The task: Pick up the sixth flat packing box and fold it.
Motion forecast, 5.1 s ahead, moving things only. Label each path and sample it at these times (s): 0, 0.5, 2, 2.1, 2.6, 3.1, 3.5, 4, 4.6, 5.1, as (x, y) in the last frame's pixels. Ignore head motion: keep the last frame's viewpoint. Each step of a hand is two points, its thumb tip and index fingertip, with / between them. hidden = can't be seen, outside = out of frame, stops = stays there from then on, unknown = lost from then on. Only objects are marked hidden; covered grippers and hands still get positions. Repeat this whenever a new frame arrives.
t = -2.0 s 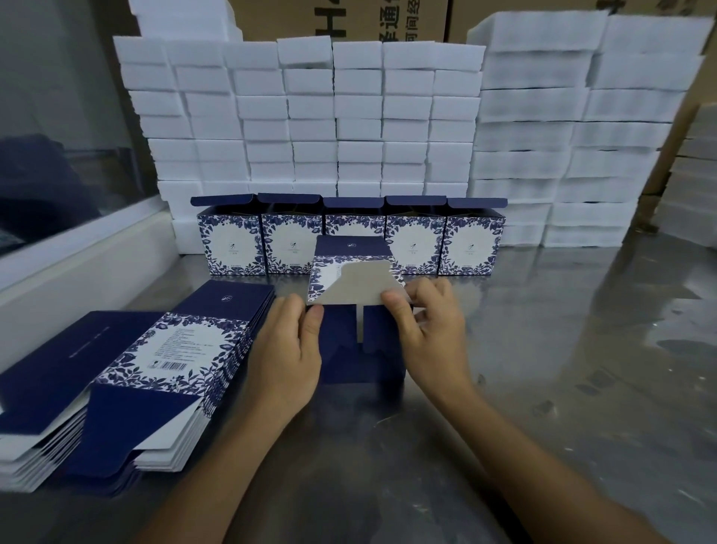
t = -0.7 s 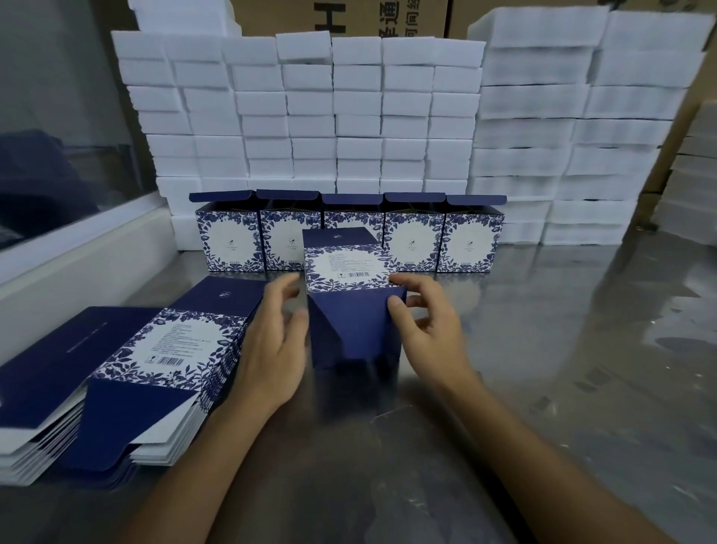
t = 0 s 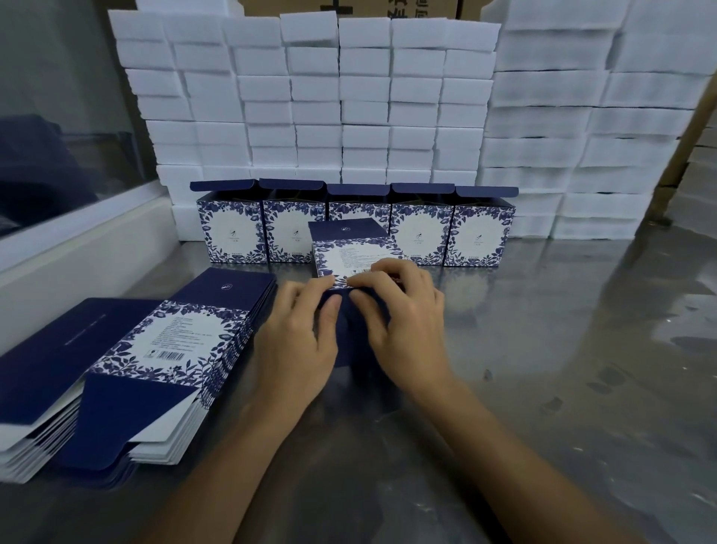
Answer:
navy floral packing box: (356, 289) (357, 291) (358, 268) (362, 272) (347, 289) (366, 273) (373, 288) (366, 286) (355, 282) (364, 287)
left hand: (333, 297)/(330, 280) (356, 328)/(326, 274) (304, 299)/(311, 315) (308, 306)/(313, 305) (359, 324)/(313, 290) (369, 351)/(320, 299) (367, 359)/(330, 290) (363, 356)/(323, 296) (370, 349)/(311, 263) (384, 337)/(329, 250)
right hand: (359, 289)/(352, 284) (380, 291)/(386, 276) (388, 304)/(402, 312) (389, 309)/(402, 318) (396, 295)/(383, 283) (420, 277)/(412, 296) (426, 291)/(419, 324) (395, 302)/(405, 341) (375, 303)/(379, 333) (412, 254)/(394, 251)

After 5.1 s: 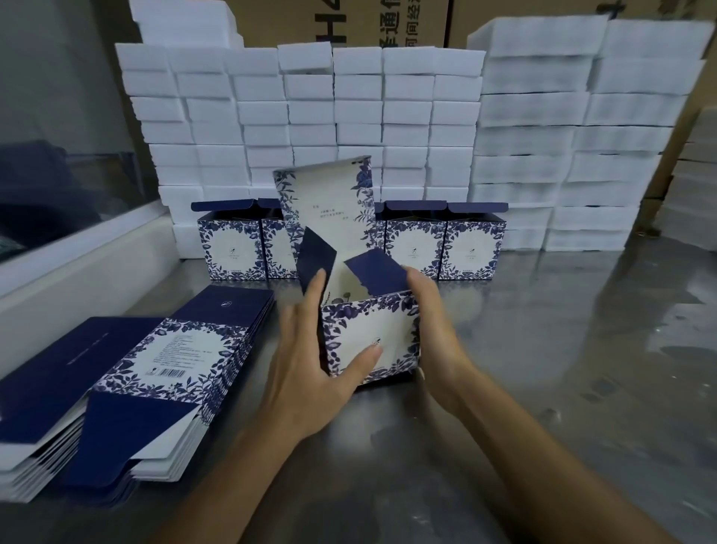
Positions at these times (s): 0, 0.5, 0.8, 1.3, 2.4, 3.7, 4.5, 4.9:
navy floral packing box: (358, 303) (362, 308) (350, 315) (355, 319) (356, 315) (369, 327) (374, 322) (368, 329)
left hand: (378, 352)/(324, 268) (324, 313)/(332, 310) (289, 306)/(313, 315) (292, 310)/(305, 349) (331, 327)/(321, 378) (310, 309)/(310, 300) (326, 305)/(322, 286) (328, 309)/(335, 289)
right hand: (404, 270)/(388, 267) (403, 274)/(394, 275) (393, 289)/(391, 277) (389, 299)/(393, 285) (398, 281)/(399, 271) (427, 281)/(389, 299) (419, 272)/(416, 267) (382, 295)/(380, 291)

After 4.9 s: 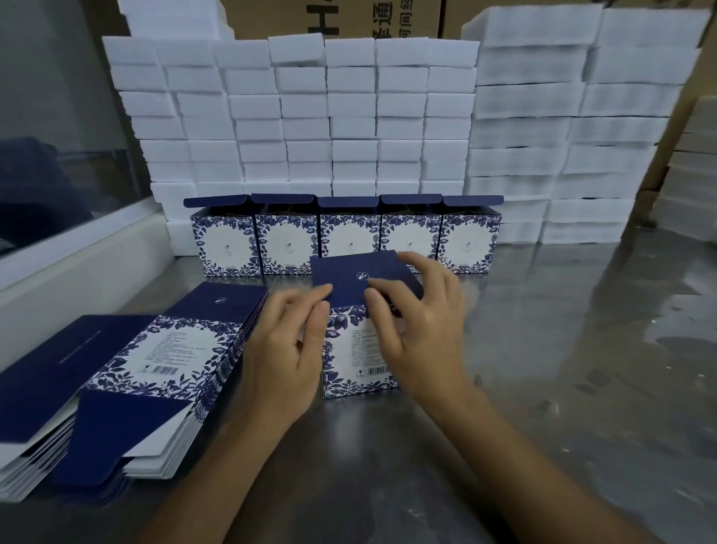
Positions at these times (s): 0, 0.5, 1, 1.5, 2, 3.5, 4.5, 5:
navy floral packing box: (361, 323) (357, 321) (357, 318) (358, 310) (353, 307) (338, 332) (347, 325) (350, 322)
left hand: (320, 303)/(328, 283) (327, 307)/(327, 292) (323, 305)/(319, 286) (332, 322)/(306, 295) (351, 330)/(320, 279) (293, 296)/(288, 274) (322, 307)/(325, 293) (308, 303)/(315, 288)
right hand: (375, 288)/(374, 284) (354, 296)/(352, 293) (386, 294)/(386, 282) (410, 292)/(413, 270) (375, 319)/(391, 310) (378, 293)/(378, 273) (350, 304)/(344, 296) (385, 295)/(383, 284)

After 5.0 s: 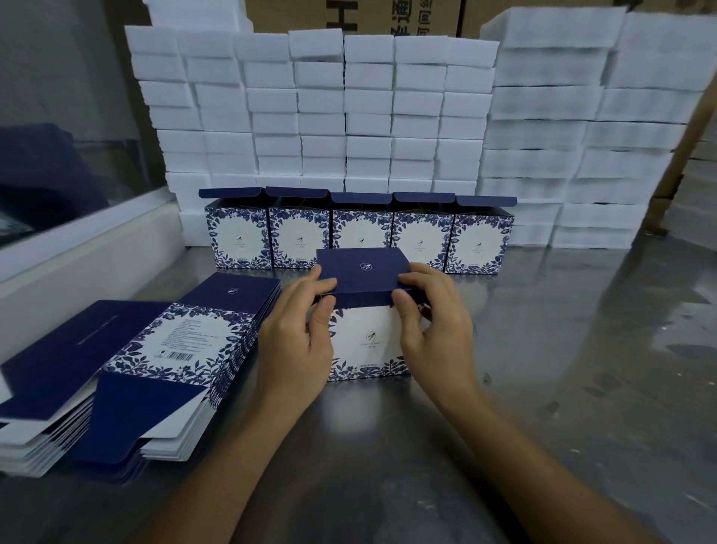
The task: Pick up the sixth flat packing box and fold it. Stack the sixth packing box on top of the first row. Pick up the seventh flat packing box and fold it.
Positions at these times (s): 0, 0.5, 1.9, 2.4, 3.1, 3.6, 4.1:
navy floral packing box: (365, 315) (363, 311) (265, 168) (228, 158) (240, 161) (234, 160) (234, 160)
left hand: (326, 295)/(332, 280) (275, 285)/(291, 285) (307, 206)/(214, 157) (264, 181)/(196, 139) (261, 210)/(220, 190) (298, 300)/(271, 278) (258, 320)/(204, 307)
right hand: (400, 291)/(398, 280) (452, 289)/(428, 296) (379, 337)/(388, 329) (361, 323)/(369, 319) (365, 315)/(373, 311) (377, 322)/(386, 330) (384, 330)/(397, 346)

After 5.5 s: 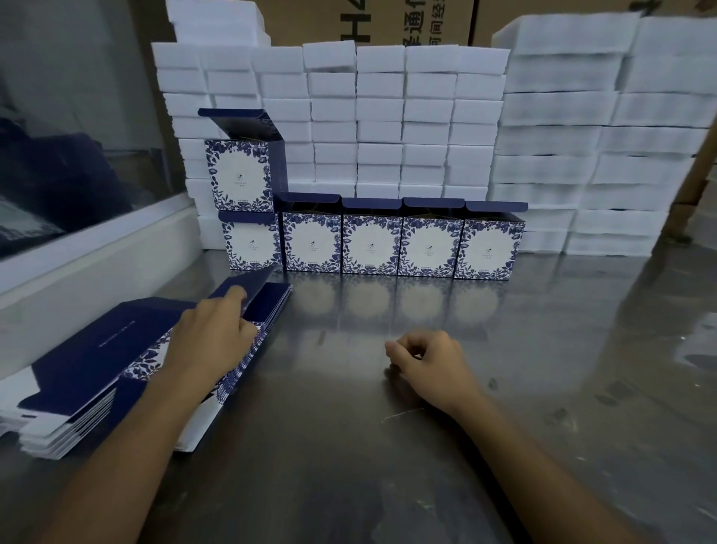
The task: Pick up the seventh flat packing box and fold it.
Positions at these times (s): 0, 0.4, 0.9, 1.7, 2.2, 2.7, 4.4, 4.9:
navy floral packing box: (155, 345) (142, 337) (247, 275) (420, 288) (377, 345) (401, 293) (406, 331) (401, 314)
stack of flat navy boxes: (137, 387) (137, 387) (137, 387) (163, 371) (155, 359) (158, 362) (164, 361) (164, 361)
left hand: (243, 322)/(239, 300) (226, 327)/(235, 299) (319, 320)/(339, 286) (285, 334)/(299, 313) (274, 325)/(268, 305) (286, 316)/(282, 292) (347, 322)/(346, 285) (352, 319)/(338, 280)
right hand: (390, 341)/(398, 366) (388, 341)/(396, 368) (388, 302)/(374, 331) (482, 300)/(474, 313) (460, 310)/(459, 300) (460, 319)/(446, 315) (502, 300)/(465, 319) (523, 275)/(482, 259)

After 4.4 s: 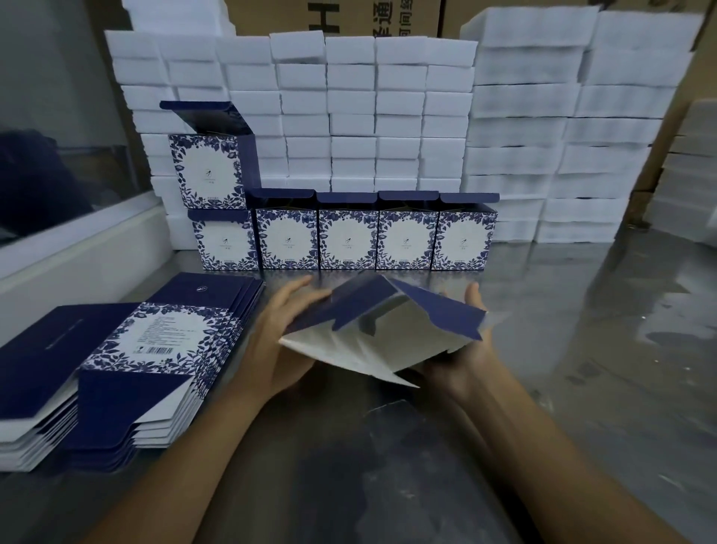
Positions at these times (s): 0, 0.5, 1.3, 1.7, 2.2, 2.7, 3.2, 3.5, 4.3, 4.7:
navy floral packing box: (383, 323) (377, 306) (364, 299) (366, 291) (356, 292) (347, 284) (363, 279) stops
left hand: (326, 317)/(323, 279) (330, 313)/(314, 275) (323, 316)/(338, 297) (341, 308)/(331, 272) (289, 286)/(301, 294) (281, 287)/(294, 292) (332, 303)/(314, 325) (321, 297)/(310, 335) (341, 317)/(360, 343) (339, 321)/(358, 341)
right hand: (477, 288)/(442, 308) (496, 262)/(456, 248) (363, 323)/(406, 249) (415, 273)/(390, 282) (436, 280)/(449, 278) (392, 335)/(380, 310) (391, 309)/(395, 308) (394, 301)/(419, 300) (383, 304)/(377, 340) (390, 305)/(383, 339)

